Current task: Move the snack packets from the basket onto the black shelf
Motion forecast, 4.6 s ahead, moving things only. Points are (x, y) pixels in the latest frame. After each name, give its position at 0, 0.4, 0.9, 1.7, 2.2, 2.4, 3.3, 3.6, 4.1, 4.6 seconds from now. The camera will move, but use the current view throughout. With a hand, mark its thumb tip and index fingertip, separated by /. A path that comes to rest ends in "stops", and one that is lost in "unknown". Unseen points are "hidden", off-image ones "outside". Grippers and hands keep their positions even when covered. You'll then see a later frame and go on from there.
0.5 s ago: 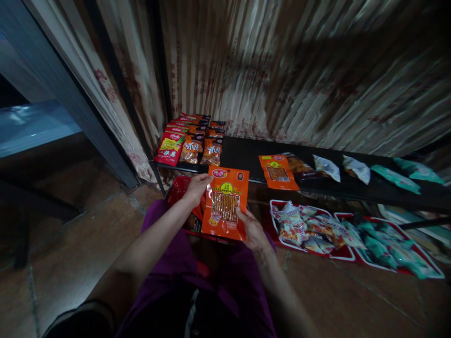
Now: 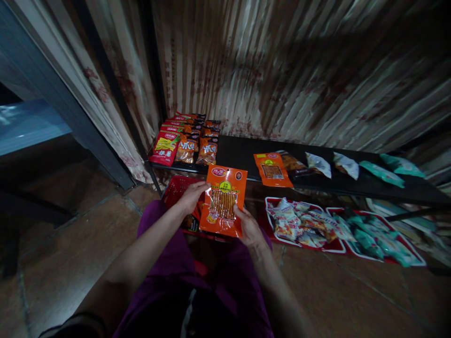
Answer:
orange snack-stick packet: (223, 201) (223, 207) (228, 205) (219, 189) (224, 183) (225, 183) (228, 186) (226, 189) (261, 125) (243, 131)
left hand: (214, 185)/(212, 186) (215, 191)/(213, 195) (216, 196)/(214, 201) (210, 184)/(210, 185) (219, 205)/(219, 193) (219, 204)/(218, 192) (217, 201)/(217, 198) (216, 199)/(216, 199) (240, 143)/(242, 143) (241, 139)/(236, 135)
right hand: (233, 206)/(229, 204) (242, 190)/(242, 189) (242, 183)/(242, 182) (231, 209)/(230, 203) (232, 205)/(234, 199) (233, 206)/(235, 201) (234, 206)/(236, 200) (233, 207)/(233, 202) (263, 144)/(265, 140) (246, 143)/(249, 140)

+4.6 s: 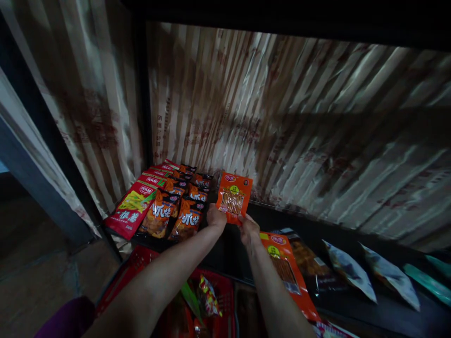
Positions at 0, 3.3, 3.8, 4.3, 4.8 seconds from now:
orange snack-stick packet: (233, 198) (219, 198) stops
orange snack-stick packet: (285, 272) (285, 272) (285, 272) (271, 273) (225, 308)
left hand: (231, 209)/(225, 201) (222, 220)/(219, 207) (218, 224)/(215, 210) (222, 262)/(223, 246) (204, 303)/(201, 283)
right hand: (237, 215)/(241, 211) (221, 201)/(218, 197) (303, 278)/(305, 272) (279, 294)/(285, 291) outside/(239, 335)

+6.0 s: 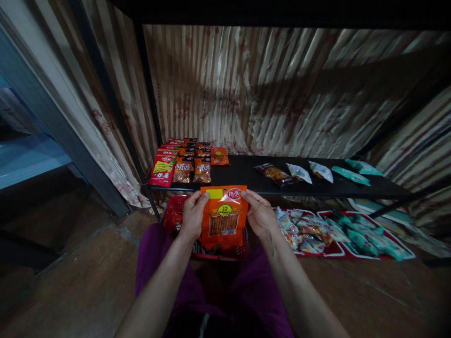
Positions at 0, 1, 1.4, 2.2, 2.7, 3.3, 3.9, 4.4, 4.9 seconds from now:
orange snack-stick packet: (223, 217) (224, 213) (224, 213) (221, 206) (223, 206) (221, 211) (231, 214) (227, 218) (228, 219)
left hand: (211, 194)/(211, 195) (215, 205)/(214, 204) (214, 204)/(212, 202) (209, 200)/(207, 199) (214, 203)/(212, 203) (221, 205)/(219, 205) (230, 213)/(231, 210) (217, 190)/(215, 189) (224, 191)/(223, 191)
right hand: (240, 193)/(242, 190) (239, 202)/(240, 200) (238, 205)/(238, 201) (235, 225)/(235, 216) (240, 224)/(245, 202) (235, 233)/(227, 207) (238, 232)/(236, 219) (236, 238)/(235, 230) (237, 239)/(237, 231)

